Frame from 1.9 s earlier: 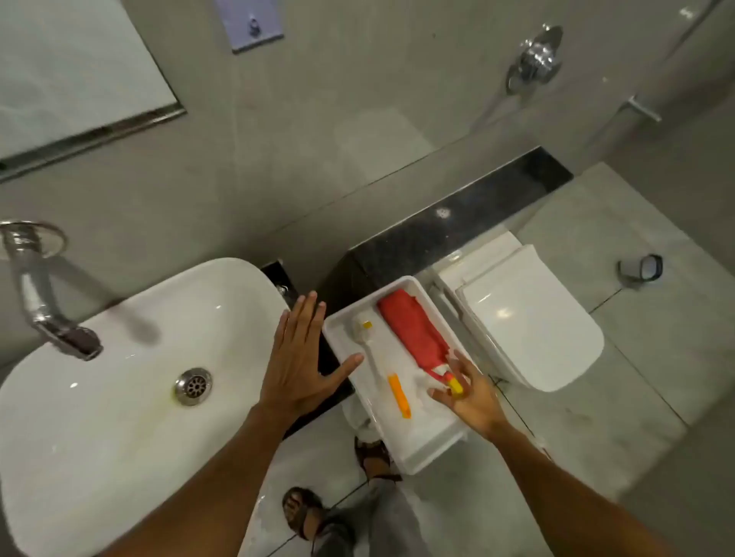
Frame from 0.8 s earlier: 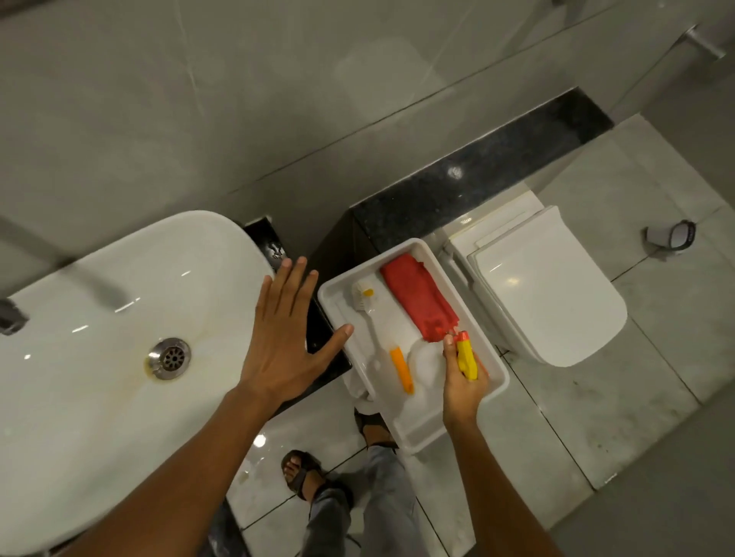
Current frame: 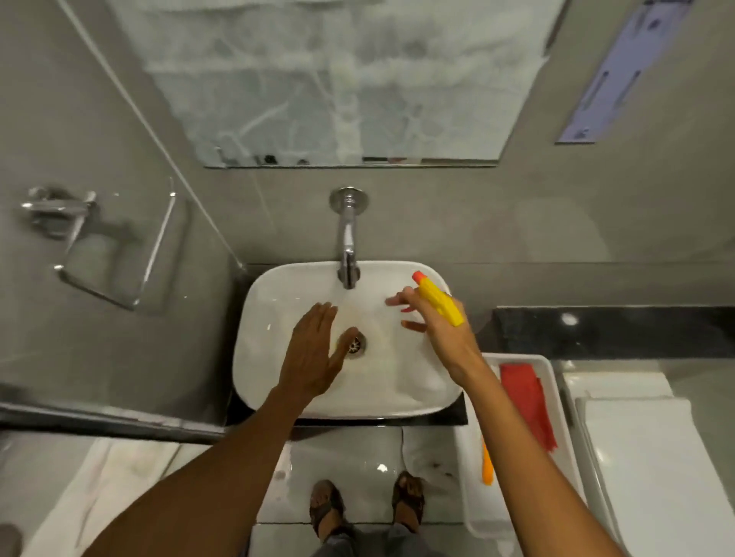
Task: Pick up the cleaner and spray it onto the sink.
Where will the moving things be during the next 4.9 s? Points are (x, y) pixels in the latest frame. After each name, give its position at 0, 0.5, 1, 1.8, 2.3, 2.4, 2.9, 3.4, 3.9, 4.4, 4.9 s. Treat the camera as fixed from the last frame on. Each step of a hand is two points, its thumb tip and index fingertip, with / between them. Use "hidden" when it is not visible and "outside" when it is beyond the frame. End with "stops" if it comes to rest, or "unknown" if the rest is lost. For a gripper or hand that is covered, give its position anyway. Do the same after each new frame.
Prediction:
white spray bottle with yellow nozzle: (434, 339) (348, 378) (364, 370) (448, 400) (375, 481) (362, 468) (335, 390) (380, 395) (448, 451) (354, 446) (361, 374)
left hand: (351, 328)/(331, 309) (247, 333)/(236, 330) (246, 334)/(240, 332) (250, 334)/(239, 330) (238, 340)/(236, 334) (235, 344)/(236, 335) (254, 338)/(236, 324) (270, 341)/(242, 318) (269, 340)/(242, 319) (264, 345)/(240, 320) (263, 343)/(240, 320)
right hand: (407, 292)/(404, 276) (277, 321)/(290, 354) (314, 316)/(326, 337) (409, 328)/(409, 339) (335, 389)/(337, 408) (321, 381)/(324, 398) (303, 320)/(302, 331) (355, 320)/(353, 333) (430, 359)/(427, 379) (315, 365)/(323, 383) (338, 307)/(341, 324)

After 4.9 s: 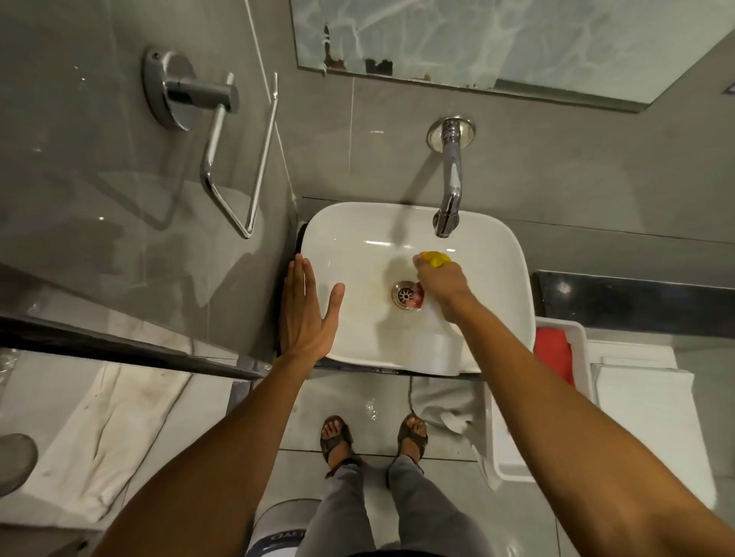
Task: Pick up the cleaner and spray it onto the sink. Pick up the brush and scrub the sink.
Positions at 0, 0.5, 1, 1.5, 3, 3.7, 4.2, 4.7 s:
white spray bottle with yellow nozzle: (432, 327) (499, 391) (409, 392) (502, 384) (586, 423) (588, 431) stops
white brush with orange handle: (537, 408) (537, 408) (537, 408) (537, 408) (537, 408) (618, 355) outside (434, 322)
left hand: (337, 287)/(301, 260) (336, 287)/(301, 259) (336, 287)/(301, 261) (351, 291)/(319, 259) (563, 340)/(546, 294) (563, 339)/(546, 295) (528, 334)/(509, 302) (345, 266)/(323, 248)
right hand: (415, 255)/(412, 275) (483, 309)/(480, 319) (391, 303)/(391, 321) (520, 296)/(501, 317) (568, 418)/(582, 419) (524, 383)/(528, 389) (584, 368)/(561, 379) (400, 341)/(408, 354)

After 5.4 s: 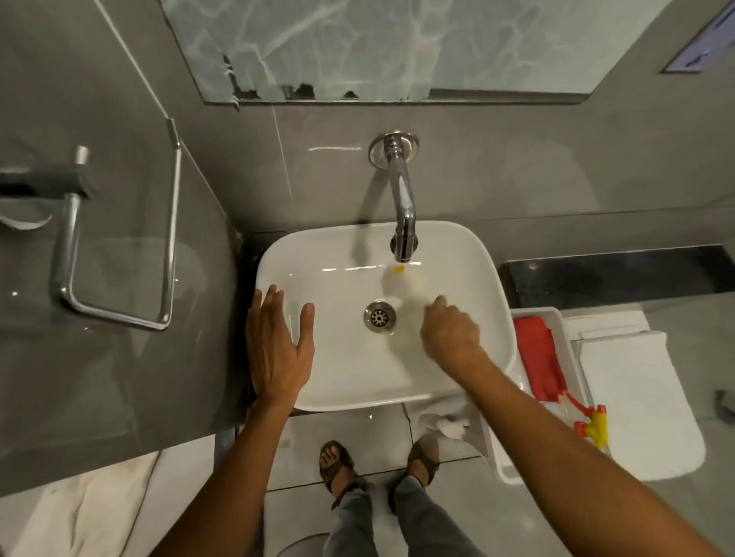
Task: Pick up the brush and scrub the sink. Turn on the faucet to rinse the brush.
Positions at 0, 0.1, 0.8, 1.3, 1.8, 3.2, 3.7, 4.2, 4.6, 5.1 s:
white brush with orange handle: (418, 301) (441, 292) (439, 306) (319, 354) (446, 290) (426, 288) (341, 383) (454, 304) (419, 381) (405, 369)
left hand: (308, 307)/(277, 289) (309, 307)/(278, 291) (308, 307)/(284, 298) (277, 308)/(259, 293) (277, 308)/(263, 295) (287, 306)/(263, 295) (295, 308)/(264, 291) (300, 308)/(269, 293) (306, 314)/(280, 302) (385, 288)/(358, 321)
right hand: (432, 307)/(440, 310) (453, 300)/(463, 304) (449, 322)/(452, 328) (331, 388)/(333, 389) (458, 312)/(462, 305) (440, 305)/(444, 304) (360, 410)/(359, 406) (471, 331)/(473, 326) (442, 404)/(443, 411) (422, 381)/(418, 406)

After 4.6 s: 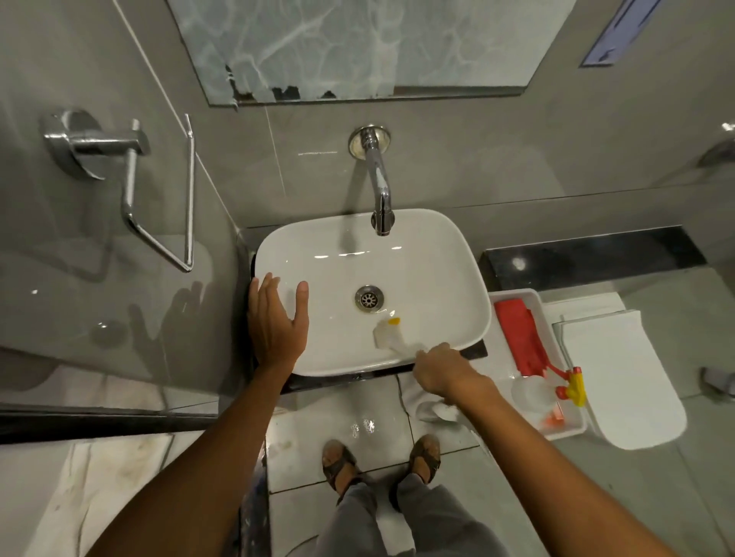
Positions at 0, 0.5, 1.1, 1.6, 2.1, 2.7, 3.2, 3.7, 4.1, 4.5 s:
white brush with orange handle: (408, 350) (397, 340) (401, 298) (405, 297) (409, 303) (420, 310) (413, 309) (419, 308) (429, 309) (420, 298)
left hand: (302, 288)/(278, 283) (369, 257)/(347, 289) (395, 214)/(379, 225) (392, 222)/(377, 232) (391, 220)/(379, 230) (391, 220)/(378, 233) (390, 220)/(379, 233) (390, 222)/(380, 236) (401, 220)/(381, 232) (396, 225)/(388, 223)
right hand: (427, 361)/(429, 370) (407, 339)/(406, 364) (407, 300)/(408, 318) (413, 307)/(413, 327) (415, 314)/(416, 334) (426, 320)/(440, 335) (419, 310)/(421, 337) (425, 315)/(433, 336) (433, 319)/(446, 338) (429, 311)/(428, 331)

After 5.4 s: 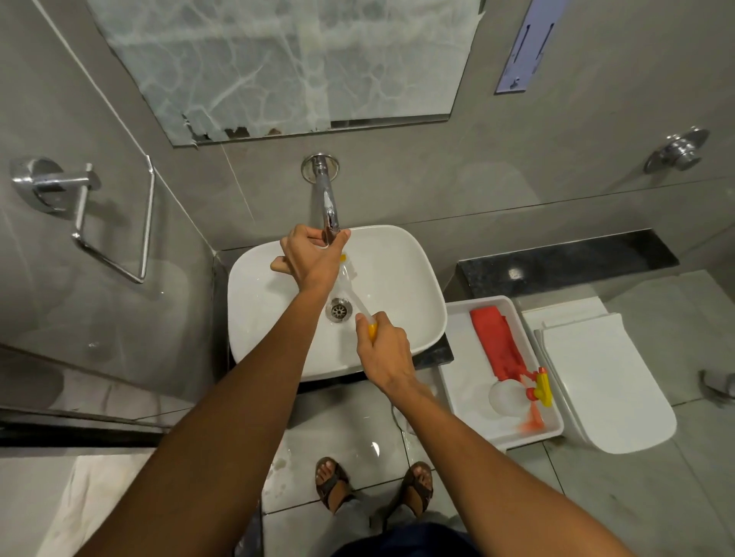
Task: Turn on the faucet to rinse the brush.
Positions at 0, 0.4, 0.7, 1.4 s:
white brush with orange handle: (359, 302) (396, 296) (480, 304) (465, 362)
left hand: (346, 230)/(326, 239) (356, 245)/(340, 279) (440, 278)/(420, 279) (473, 309)/(446, 275)
right hand: (363, 315)/(368, 330) (401, 311)/(401, 329) (487, 321)/(480, 335) (468, 369)/(468, 376)

